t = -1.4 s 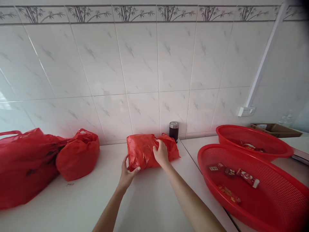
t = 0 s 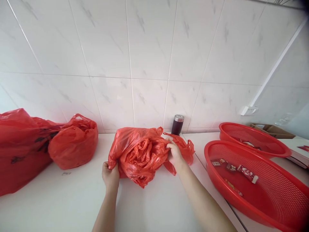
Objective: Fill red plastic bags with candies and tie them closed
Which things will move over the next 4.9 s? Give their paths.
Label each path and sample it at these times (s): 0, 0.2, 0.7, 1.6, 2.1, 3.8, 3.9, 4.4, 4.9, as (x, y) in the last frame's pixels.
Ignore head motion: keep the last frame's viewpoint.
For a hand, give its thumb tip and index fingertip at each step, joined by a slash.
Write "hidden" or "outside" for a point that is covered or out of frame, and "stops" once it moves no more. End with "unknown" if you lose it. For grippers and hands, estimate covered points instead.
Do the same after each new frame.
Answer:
stuffed red plastic bag: (133, 145) (131, 145) (121, 151) (120, 141) (119, 135) stops
bunch of empty red plastic bags: (142, 161) (141, 159) (144, 166) (166, 148) (172, 135) (157, 172) (157, 170) (164, 172) (155, 145)
thin red plastic bag: (183, 150) (183, 150) (183, 150) (183, 150) (183, 150) (183, 150) (183, 150) (183, 150) (194, 149)
left hand: (117, 161)/(114, 166) (116, 160)/(111, 163) (134, 150)/(136, 143) unknown
right hand: (167, 149)/(169, 146) (168, 144)/(170, 141) (156, 163)/(157, 158) (188, 152)/(189, 150) (166, 130)/(163, 126) (186, 118)/(182, 116) (191, 114)/(187, 112) (188, 153)/(182, 149) (182, 157)/(184, 153)

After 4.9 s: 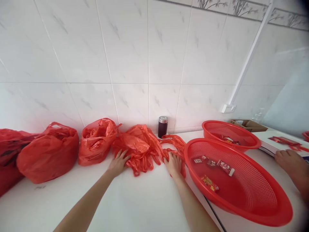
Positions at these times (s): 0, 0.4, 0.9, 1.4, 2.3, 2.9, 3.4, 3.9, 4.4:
bunch of empty red plastic bags: (139, 148) (141, 150) (139, 153) (133, 150) (130, 153) (136, 150) stops
thin red plastic bag: (175, 150) (175, 147) (175, 143) (173, 147) (141, 141) (144, 162) (152, 179) (148, 214) (156, 203)
left hand: (126, 164)/(130, 155) (119, 161)/(126, 150) (142, 167)/(142, 158) (136, 167)/(137, 159) (133, 167)/(134, 157) (132, 166)/(133, 156) (89, 195)/(90, 198) (125, 206)/(137, 195) (132, 214)/(137, 207)
right hand: (166, 158)/(168, 153) (172, 150)/(174, 146) (153, 157)/(155, 151) (168, 138)/(171, 139) (133, 144)/(137, 144) (142, 153)/(139, 150) (182, 160)/(180, 159) (167, 214)/outside (164, 209)/(158, 214)

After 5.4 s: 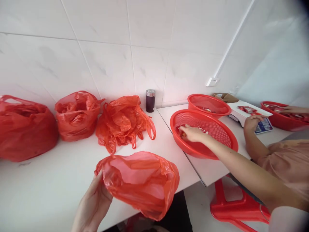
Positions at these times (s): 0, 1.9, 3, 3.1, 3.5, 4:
thin red plastic bag: (139, 184) hidden (135, 174) (135, 172) (136, 174) (140, 178)
handful of red-wrapped candies: (203, 131) (185, 121) (134, 176) stops
right hand: (183, 137)/(182, 133) (180, 125)/(182, 122) (181, 127)/(183, 127) (181, 127)/(182, 127) (148, 159)/(141, 154) (169, 164)/(168, 165)

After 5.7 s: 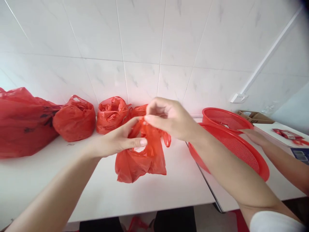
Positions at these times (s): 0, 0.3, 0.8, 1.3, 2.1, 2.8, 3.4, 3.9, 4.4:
thin red plastic bag: (141, 155) (136, 159) (137, 153) (142, 166) (143, 165) (141, 164) (146, 168) (83, 160) (52, 157)
right hand: (148, 118)/(151, 121) (141, 121)/(136, 120) (144, 128)/(139, 127) (144, 137)/(151, 143) (151, 149)/(153, 150) (158, 147)/(157, 148) stops

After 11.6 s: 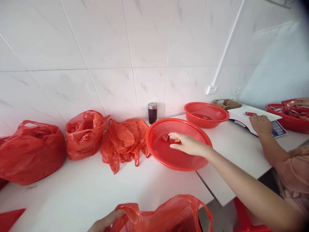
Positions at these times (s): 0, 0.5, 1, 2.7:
thin red plastic bag: hidden (149, 200) (158, 206) (138, 197)
handful of red and yellow candies: (174, 140) (173, 141) (144, 163) (148, 191)
right hand: (172, 146)/(168, 136) (169, 147)/(164, 139) (145, 180)/(135, 165) (191, 153)/(185, 149)

